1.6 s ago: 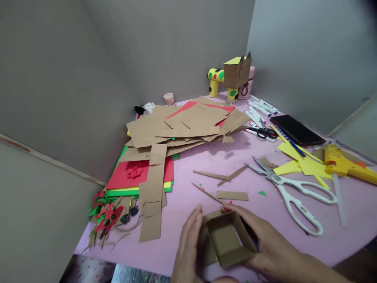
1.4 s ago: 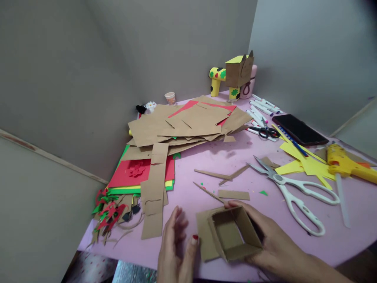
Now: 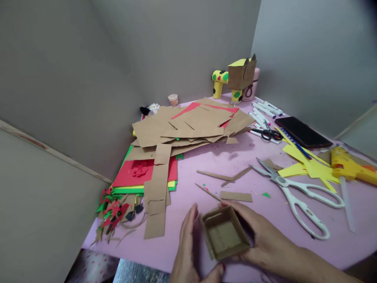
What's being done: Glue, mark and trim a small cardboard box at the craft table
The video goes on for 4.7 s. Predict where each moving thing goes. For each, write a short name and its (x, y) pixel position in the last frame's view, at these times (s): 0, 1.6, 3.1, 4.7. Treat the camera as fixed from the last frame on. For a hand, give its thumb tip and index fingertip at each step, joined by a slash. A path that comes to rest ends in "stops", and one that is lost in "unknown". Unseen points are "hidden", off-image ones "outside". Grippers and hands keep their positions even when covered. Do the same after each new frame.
small open cardboard box frame: (226, 233) (225, 234) (216, 223) (223, 230)
yellow hot glue gun: (345, 165) (345, 165) (353, 164) hidden
left hand: (215, 257)/(194, 212) (210, 253)/(206, 214) (209, 237)/(200, 209) (213, 255)/(209, 214)
right hand: (228, 261)/(219, 205) (231, 251)/(219, 204) (350, 174)/(354, 165) unknown

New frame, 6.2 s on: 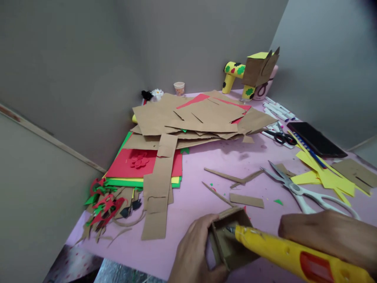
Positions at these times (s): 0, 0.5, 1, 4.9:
left hand: (216, 262)/(218, 219) (226, 266)/(222, 220) (224, 264)/(219, 219) (211, 260)/(218, 218)

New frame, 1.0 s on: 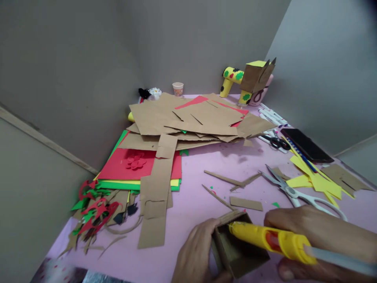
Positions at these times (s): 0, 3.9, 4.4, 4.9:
left hand: (225, 271)/(222, 224) (212, 267)/(220, 223) (220, 267)/(223, 225) (217, 274)/(223, 226)

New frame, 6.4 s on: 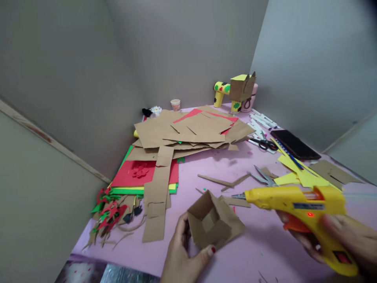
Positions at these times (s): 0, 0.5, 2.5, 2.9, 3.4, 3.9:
small open cardboard box frame: (209, 221) (192, 207) hidden (217, 222) (217, 222) (220, 223)
yellow hot glue gun: (306, 206) (280, 203) (299, 178) (298, 180) (308, 180) (308, 182)
left hand: (213, 245)/(198, 212) (197, 221)/(180, 205) unknown
right hand: (309, 212)/(284, 230) (281, 205)/(260, 215) (310, 182)/(297, 171) (312, 188)/(299, 176) (328, 196)/(314, 178) (238, 250)/(224, 196)

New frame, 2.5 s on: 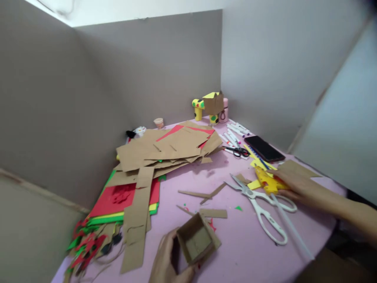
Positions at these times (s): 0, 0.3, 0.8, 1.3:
right hand: (276, 185)/(266, 176) (281, 190)/(270, 180) (284, 198)/(275, 182) (216, 268)/(203, 212)

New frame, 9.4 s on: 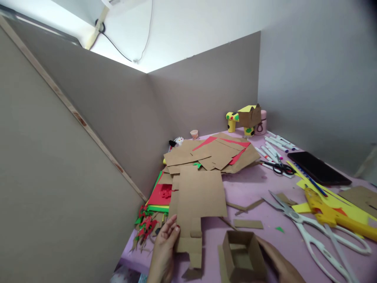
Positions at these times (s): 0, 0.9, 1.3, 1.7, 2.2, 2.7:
small open cardboard box frame: (244, 256) (269, 227) (272, 227) (251, 258) stops
flat cardboard square: (238, 262) (241, 264) (241, 257) (248, 264) stops
left hand: (181, 224)/(175, 215) outside/(229, 242) outside/(222, 231) outside/(223, 233) outside/(231, 236) outside/(235, 238)
right hand: (252, 274)/(244, 234) (270, 244)/(271, 223) (275, 247)/(275, 222) (260, 282)/(253, 236) outside/(252, 238) (262, 282)/(252, 234)

